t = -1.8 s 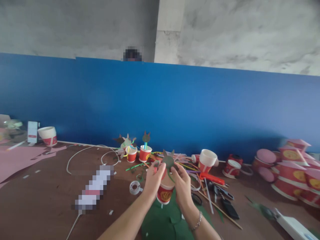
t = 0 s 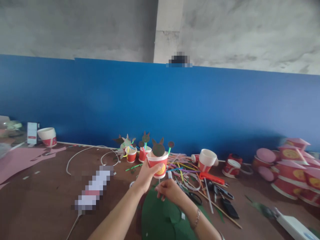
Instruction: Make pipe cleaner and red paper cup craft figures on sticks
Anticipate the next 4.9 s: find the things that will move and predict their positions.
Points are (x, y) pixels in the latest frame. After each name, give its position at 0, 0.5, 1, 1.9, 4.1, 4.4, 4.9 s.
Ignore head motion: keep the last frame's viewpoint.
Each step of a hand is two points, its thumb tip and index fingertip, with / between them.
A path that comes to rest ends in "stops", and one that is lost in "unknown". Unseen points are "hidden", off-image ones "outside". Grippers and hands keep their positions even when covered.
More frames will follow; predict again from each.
red cup craft with dark paper animal figure: (158, 163) (158, 163) (160, 165) (159, 164) (161, 172) (159, 170) (164, 181)
left hand: (164, 165)/(162, 156) (164, 165)/(162, 155) (167, 168)/(165, 163) (166, 168)/(165, 163) (148, 155)/(153, 154) (150, 154)/(152, 154) (160, 159)/(162, 158)
right hand: (155, 187)/(158, 194) (156, 193)/(158, 199) (156, 182)/(158, 188) (158, 189)/(160, 192) (157, 188)/(156, 172) (159, 181)/(157, 169) (172, 164)/(166, 156)

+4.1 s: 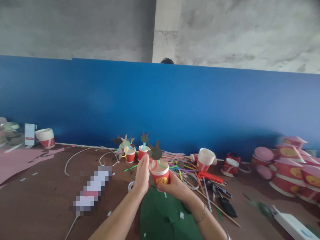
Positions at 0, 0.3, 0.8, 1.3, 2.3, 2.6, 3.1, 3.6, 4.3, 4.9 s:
red cup craft with dark paper animal figure: (159, 171) (158, 170) (162, 180) (165, 181) (166, 170) (159, 158) (143, 151) (140, 151) (140, 150) (139, 153)
left hand: (147, 155)/(151, 154) (149, 154)/(150, 154) (159, 158)/(161, 158) (162, 162)/(164, 162) (145, 154)/(148, 153) (140, 170)/(141, 165) (133, 167)/(136, 166) unknown
right hand: (156, 187)/(155, 172) (157, 181)/(156, 169) (171, 163)/(165, 156) (170, 162)/(165, 165) (162, 170)/(166, 160) (156, 156)/(161, 152) (140, 150)/(148, 144) (137, 153)/(148, 147) (137, 157)/(144, 149) (136, 160)/(147, 149)

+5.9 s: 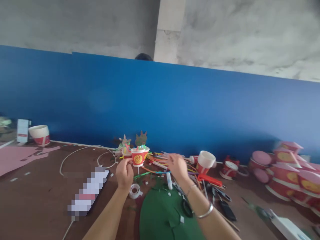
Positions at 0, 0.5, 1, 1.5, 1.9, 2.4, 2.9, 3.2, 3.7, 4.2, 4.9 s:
red paper cup: (205, 162) (204, 161) (207, 154) (172, 179) (159, 174) (160, 176) (162, 175) (163, 177) (167, 177) (163, 178) (163, 179)
black-handled scissors: (186, 203) (186, 203) (186, 203) (186, 203) (186, 203) (188, 200) (193, 203) (197, 205) (196, 207) (193, 204) (193, 204)
left hand: (128, 164)/(132, 161) (149, 167)/(155, 166) outside/(204, 227) (175, 190)/(165, 168) (163, 176)/(160, 171) (166, 179)/(161, 171) (168, 183)/(160, 170) (168, 185)/(162, 171) (171, 185)/(162, 171) (168, 186)/(162, 171) (166, 185)/(163, 172)
right hand: (170, 157)/(167, 159) (208, 160)/(205, 161) (210, 151)/(207, 151) (180, 171)/(175, 171) (191, 201)/(180, 184) (192, 199)/(181, 180) unknown

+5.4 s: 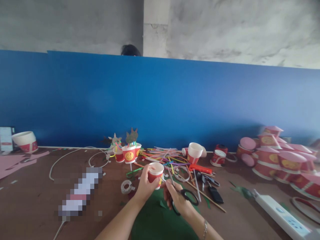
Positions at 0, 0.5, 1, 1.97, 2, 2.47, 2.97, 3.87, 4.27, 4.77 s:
black-handled scissors: (178, 191) (179, 191) (178, 191) (177, 198) (176, 199) (177, 197) (176, 197) (173, 195) (175, 196) (175, 193)
left hand: (158, 178)/(156, 170) (155, 177)/(157, 176) (156, 176)/(158, 178) (156, 175)/(158, 177) (156, 175)/(158, 177) (156, 176)/(158, 177) (156, 175)/(158, 177) (158, 177)/(160, 179) stops

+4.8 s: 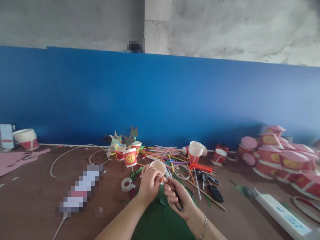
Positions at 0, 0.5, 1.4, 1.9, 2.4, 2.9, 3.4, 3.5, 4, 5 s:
red paper cup: (158, 171) (157, 168) (155, 172) (155, 170) (155, 172) (156, 173) (157, 172) (158, 173) (164, 176) (165, 175)
black-handled scissors: (175, 191) (180, 194) (180, 193) (173, 200) stops
wooden stick: (205, 193) (205, 193) (205, 193) (205, 193) (190, 179) (198, 200) (191, 180) (174, 169) (178, 157) (160, 177)
white paper ring: (182, 171) (182, 171) (182, 171) (182, 171) (182, 169) (184, 180) hidden hidden hidden hidden
left hand: (159, 175)/(161, 178) (155, 171)/(156, 172) (158, 174)/(155, 173) (161, 174)/(153, 161) (160, 172)/(154, 164) (161, 174)/(156, 165) (162, 174)/(156, 164) (162, 175)/(158, 164) (168, 184)/(164, 166) (170, 184)/(168, 168)
right hand: (166, 176)/(165, 182) (168, 178)/(167, 187) (183, 191)/(175, 175) (187, 183)/(181, 178) (185, 177)/(186, 181) (182, 170)/(189, 180) (180, 158)/(184, 166) (184, 151)/(183, 160) (183, 148)/(183, 156) (169, 155)/(173, 164)

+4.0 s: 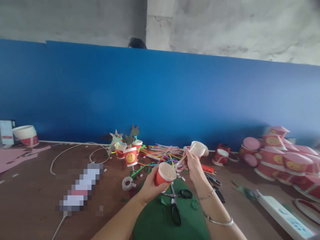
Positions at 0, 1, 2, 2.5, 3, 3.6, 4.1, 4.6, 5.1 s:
red paper cup: (165, 175) (166, 174) (153, 165) (149, 164) (149, 164) (142, 162) (148, 164) stops
wooden stick: (183, 159) (167, 181) (176, 196) (185, 197) (165, 177) (182, 204) hidden hidden hidden
left hand: (169, 184)/(165, 166) (171, 185)/(169, 167) (158, 170)/(152, 163) (157, 169)/(151, 161) (155, 167)/(149, 162) (151, 163)/(144, 158) (157, 167)/(151, 159) stops
right hand: (185, 147)/(184, 156) (170, 155)/(174, 164) (167, 179)/(170, 187) (166, 180)/(165, 190) (167, 175)/(167, 185) (167, 188)/(177, 199) (176, 154)/(174, 157) (166, 166)/(163, 168) (157, 174)/(150, 172)

